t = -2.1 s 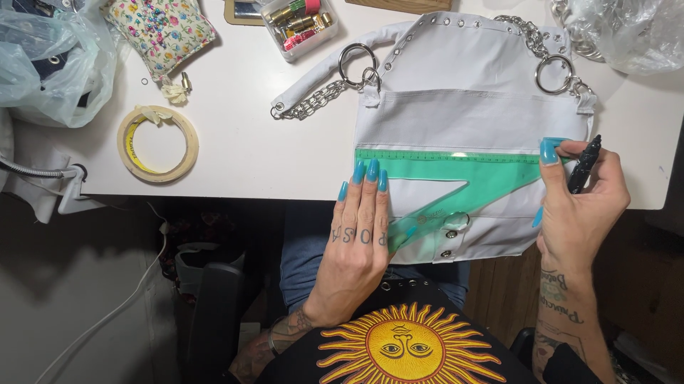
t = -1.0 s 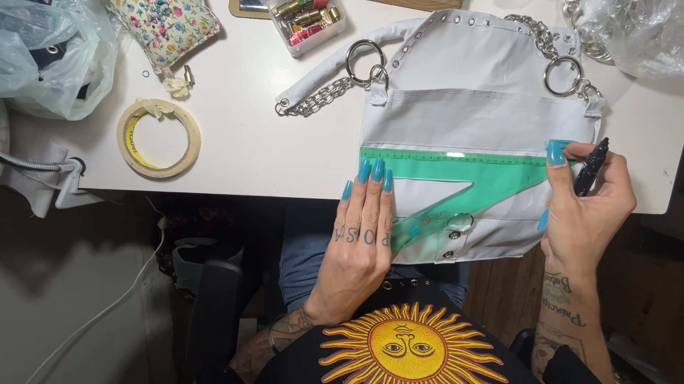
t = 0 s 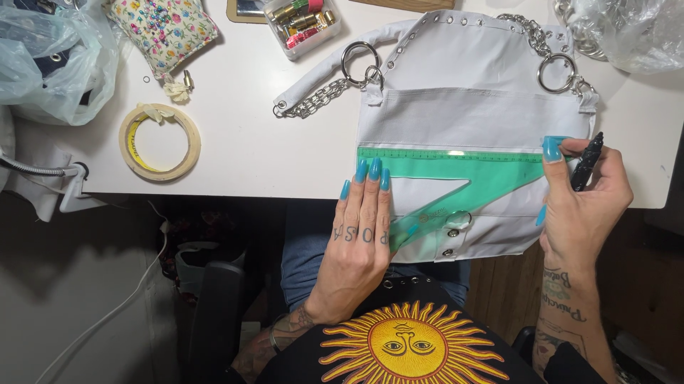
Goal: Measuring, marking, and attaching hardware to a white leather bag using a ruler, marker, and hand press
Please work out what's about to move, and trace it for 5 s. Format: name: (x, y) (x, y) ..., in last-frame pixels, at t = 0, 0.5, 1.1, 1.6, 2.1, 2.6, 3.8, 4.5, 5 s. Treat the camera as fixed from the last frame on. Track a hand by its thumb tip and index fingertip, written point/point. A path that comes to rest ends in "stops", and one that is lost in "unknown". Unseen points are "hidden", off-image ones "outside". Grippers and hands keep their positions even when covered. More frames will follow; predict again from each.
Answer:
green triangular ruler: (457, 171) (458, 170) (458, 171) (459, 173) (452, 176) (442, 177) (445, 176) (436, 176) (433, 176)
black marker: (587, 162) (586, 163) (586, 163) (630, 165) (521, 154) (415, 137) (472, 115) (440, 137) (434, 136)
right hand: (549, 145)/(567, 147) (549, 148)/(568, 147) (549, 150)/(566, 147) (619, 155)/(642, 132) (494, 146)/(505, 133) (392, 141)/(399, 132) (439, 114)/(452, 112) (418, 137)/(423, 133) (413, 137)/(418, 132)

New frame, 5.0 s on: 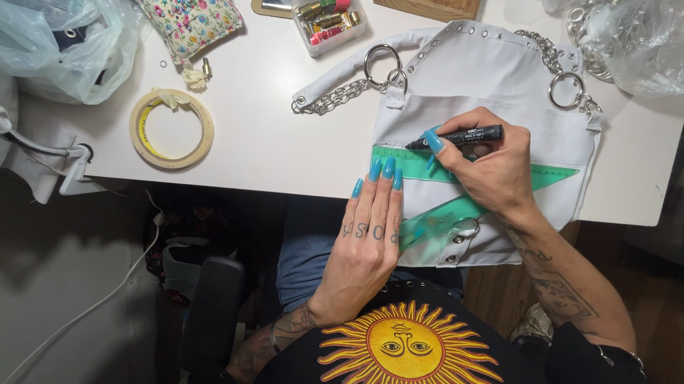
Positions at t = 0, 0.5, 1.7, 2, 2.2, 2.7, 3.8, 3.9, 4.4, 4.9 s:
green triangular ruler: (454, 177) (453, 178) (472, 172) (473, 172) (473, 173) (473, 172) (474, 172) (475, 174) (479, 181) (480, 182)
black marker: (455, 139) (453, 136) (490, 140) (492, 139) (492, 138) (492, 139) (491, 138) (494, 138) (502, 139) (504, 137)
left hand: (389, 225)/(397, 190) (390, 226)/(397, 191) (393, 219)/(402, 186) (393, 220)/(403, 187) (393, 220)/(403, 188) (394, 221)/(404, 187) (394, 221)/(404, 187) (393, 222)/(405, 187) (395, 227)/(407, 194) (403, 232)/(407, 197)
right hand: (435, 138)/(439, 134) (432, 134)/(438, 134) (471, 136)/(478, 136) (472, 135)/(480, 136) (473, 134)/(481, 136) (472, 133)/(481, 136) (472, 134)/(480, 134) (475, 132)/(481, 133) (485, 131)/(490, 133) (486, 132)/(494, 135)

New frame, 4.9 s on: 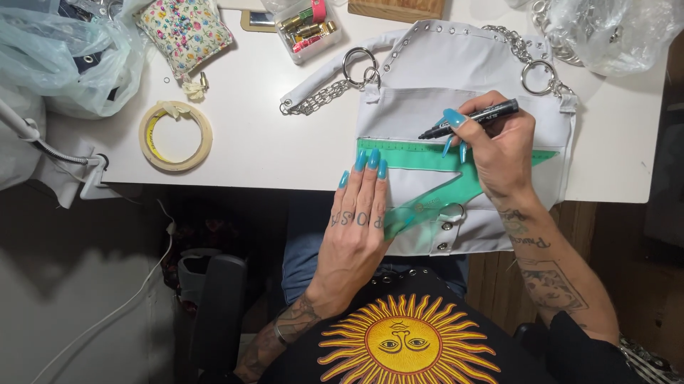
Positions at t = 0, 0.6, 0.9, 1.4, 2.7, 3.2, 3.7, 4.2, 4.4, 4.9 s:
green triangular ruler: (449, 162) (477, 169) (478, 165) (476, 163) (474, 165) (454, 159) (453, 158) (449, 162) (450, 162) (471, 171)
black marker: (469, 119) (504, 126) (500, 124) (494, 123) (486, 124) (465, 122) (463, 122) (458, 124) (456, 125) (465, 108)
left hand: (382, 215)/(383, 181) (398, 222)/(406, 187) (403, 219)/(409, 185) (401, 216)/(409, 183) (402, 217)/(408, 185) (390, 215)/(392, 190) (398, 213)/(390, 185) (398, 216)/(386, 187) (401, 216)/(385, 187) (419, 225)/(401, 193)
right hand: (452, 116)/(460, 119) (485, 123)/(492, 124) (483, 121)/(490, 121) (475, 121)/(481, 121) (468, 120)/(474, 121) (448, 121)/(455, 121) (442, 121)/(450, 118) (437, 123)/(445, 121) (435, 123)/(442, 121) (455, 108)/(452, 109)

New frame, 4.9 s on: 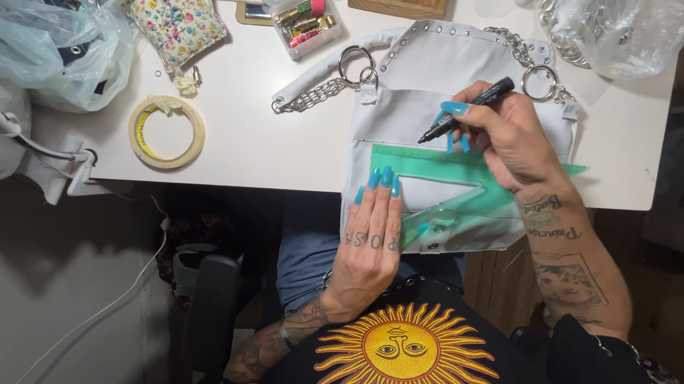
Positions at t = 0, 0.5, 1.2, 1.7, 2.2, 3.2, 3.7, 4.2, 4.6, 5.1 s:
green triangular ruler: (470, 176) (479, 173) (474, 172) (450, 169) (442, 167) (469, 170) (467, 169) (465, 168) (457, 168) (475, 168)
black marker: (466, 111) (468, 113) (469, 112) (455, 134) (448, 130) (497, 127) (482, 133) (477, 133) (469, 132) (509, 135)
left hand: (415, 230)/(397, 197) (416, 224)/(407, 195) (396, 221)/(403, 195) stops
right hand: (456, 111)/(453, 111) (455, 111)/(452, 112) (457, 111)/(454, 112) (437, 132)/(441, 129) (428, 128)/(435, 129) (478, 116)/(483, 123) (463, 125)/(470, 129) (455, 127)/(462, 132) (447, 128)/(457, 132) (490, 126)/(496, 131)

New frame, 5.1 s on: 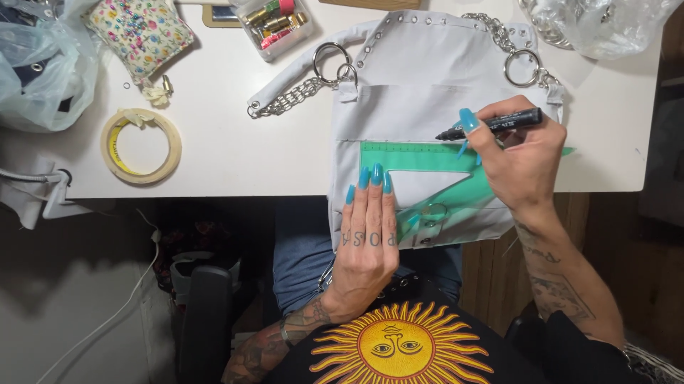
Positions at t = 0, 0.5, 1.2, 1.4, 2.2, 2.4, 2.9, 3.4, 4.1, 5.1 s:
green triangular ruler: (457, 163) (461, 163) (461, 162) (461, 162) (461, 163) (462, 162) (469, 169) (489, 165) (490, 165) (515, 166)
black marker: (489, 126) (483, 127) (481, 123) (483, 123) (483, 123) (484, 122) (494, 128) (510, 122) (510, 120) (525, 126)
left hand: (384, 220)/(389, 193) (383, 224)/(389, 193) (386, 220)/(389, 193) (386, 220)/(390, 193) (386, 221)/(389, 193) (386, 221)/(390, 194) (390, 227)/(396, 198) (411, 219)/(415, 194) (413, 225)/(416, 196) (438, 221)/(440, 194)
right hand: (470, 118)/(477, 123) (460, 118)/(470, 125) (460, 117)/(468, 121) (461, 119)/(469, 121) (461, 117)/(471, 120) (461, 118)/(471, 121) (473, 122)/(480, 124) (488, 117)/(496, 119) (486, 116)/(495, 119) (502, 122)/(508, 124)

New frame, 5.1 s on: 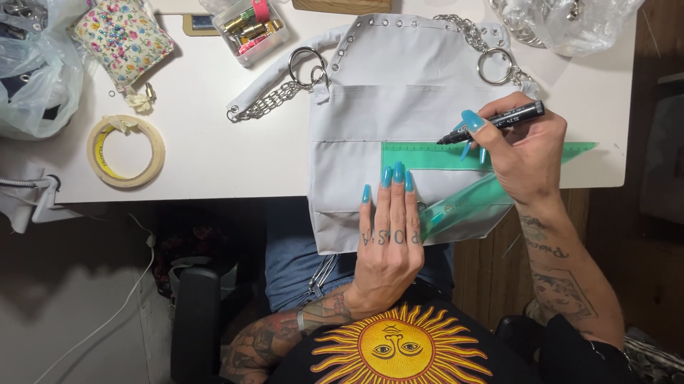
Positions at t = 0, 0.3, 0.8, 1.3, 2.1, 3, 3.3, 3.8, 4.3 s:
green triangular ruler: (481, 162) (480, 162) (449, 163) (447, 163) (473, 163) (510, 159) (510, 156) (508, 158) (467, 160)
black marker: (492, 124) (489, 124) (454, 127) (450, 127) (486, 122) (611, 118) (610, 116) (609, 119) (481, 132)
left hand: (410, 218)/(411, 192) (409, 218)/(409, 191) (411, 218)/(410, 191) (409, 218)/(410, 189) (409, 219)/(409, 193) (439, 211)/(438, 187) (439, 209)/(438, 186) (438, 215)/(439, 187) (435, 220)/(435, 190)
right hand: (469, 120)/(476, 122) (466, 121)/(472, 121) (433, 124)/(440, 121) (429, 124)/(438, 122) (457, 115)/(463, 121) (603, 100)/(603, 104) (603, 100)/(603, 102) (602, 102)/(603, 103) (466, 131)/(467, 126)

